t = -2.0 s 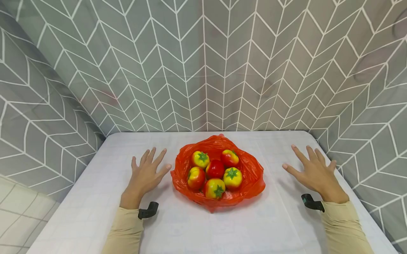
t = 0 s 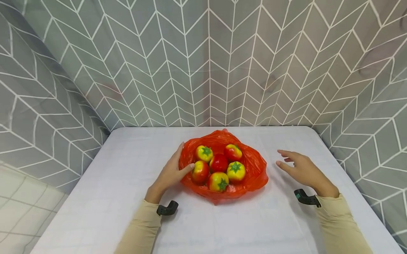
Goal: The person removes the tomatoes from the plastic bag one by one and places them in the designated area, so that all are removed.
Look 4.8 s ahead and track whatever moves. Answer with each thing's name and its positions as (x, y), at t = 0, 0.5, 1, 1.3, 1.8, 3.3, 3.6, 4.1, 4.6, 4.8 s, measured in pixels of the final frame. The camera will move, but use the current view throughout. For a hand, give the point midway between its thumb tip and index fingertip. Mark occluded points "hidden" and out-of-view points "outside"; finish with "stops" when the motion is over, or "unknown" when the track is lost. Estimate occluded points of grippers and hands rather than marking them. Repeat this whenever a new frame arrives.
left hand: (187, 154) (193, 159) stops
right hand: (277, 158) (275, 155) (267, 147) (261, 144) (249, 149) (239, 160) (236, 164) (235, 167) (234, 169) (233, 169)

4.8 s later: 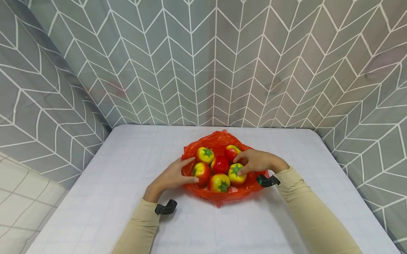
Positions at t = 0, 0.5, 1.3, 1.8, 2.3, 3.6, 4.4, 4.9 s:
yellow-red tomato with green stem: (237, 174) (239, 171) (246, 152) (255, 148) (262, 144) (278, 143) (278, 146) (274, 145)
right hand: (235, 170) (236, 169) (246, 149) (256, 144) (264, 140) (281, 138) (282, 142) (279, 141)

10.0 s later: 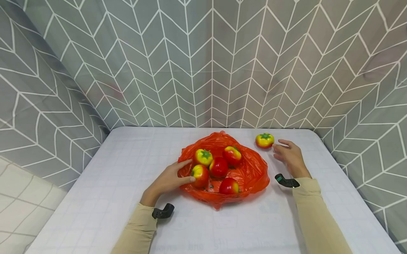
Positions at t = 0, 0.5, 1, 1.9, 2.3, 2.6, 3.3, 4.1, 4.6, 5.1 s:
right hand: (277, 142) (279, 145) (279, 143) (271, 139) (266, 142) (264, 143) (257, 147) (246, 153) (240, 152) (238, 150)

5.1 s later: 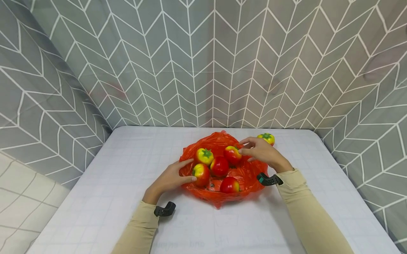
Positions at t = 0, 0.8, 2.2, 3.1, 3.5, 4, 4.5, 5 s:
red-yellow tomato with green stem: (233, 155) (233, 155) (232, 155) (233, 151) (238, 148) (243, 144) (253, 142) (261, 142)
right hand: (239, 149) (236, 152) (232, 158) (233, 152) (238, 148) (244, 144) (255, 142) (262, 141)

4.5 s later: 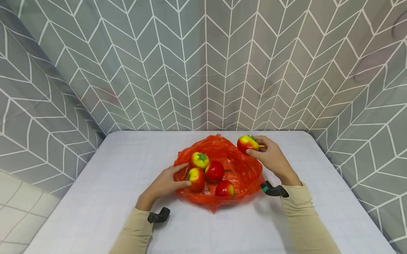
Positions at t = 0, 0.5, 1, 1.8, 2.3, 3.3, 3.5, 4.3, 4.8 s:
red-yellow tomato with green stem: (247, 145) (255, 144) (262, 143) (271, 143) (276, 142) (282, 144) (283, 145) stops
right hand: (249, 145) (257, 143) (264, 142) (272, 141) (277, 140) (284, 142) (285, 142) (290, 140) (289, 142)

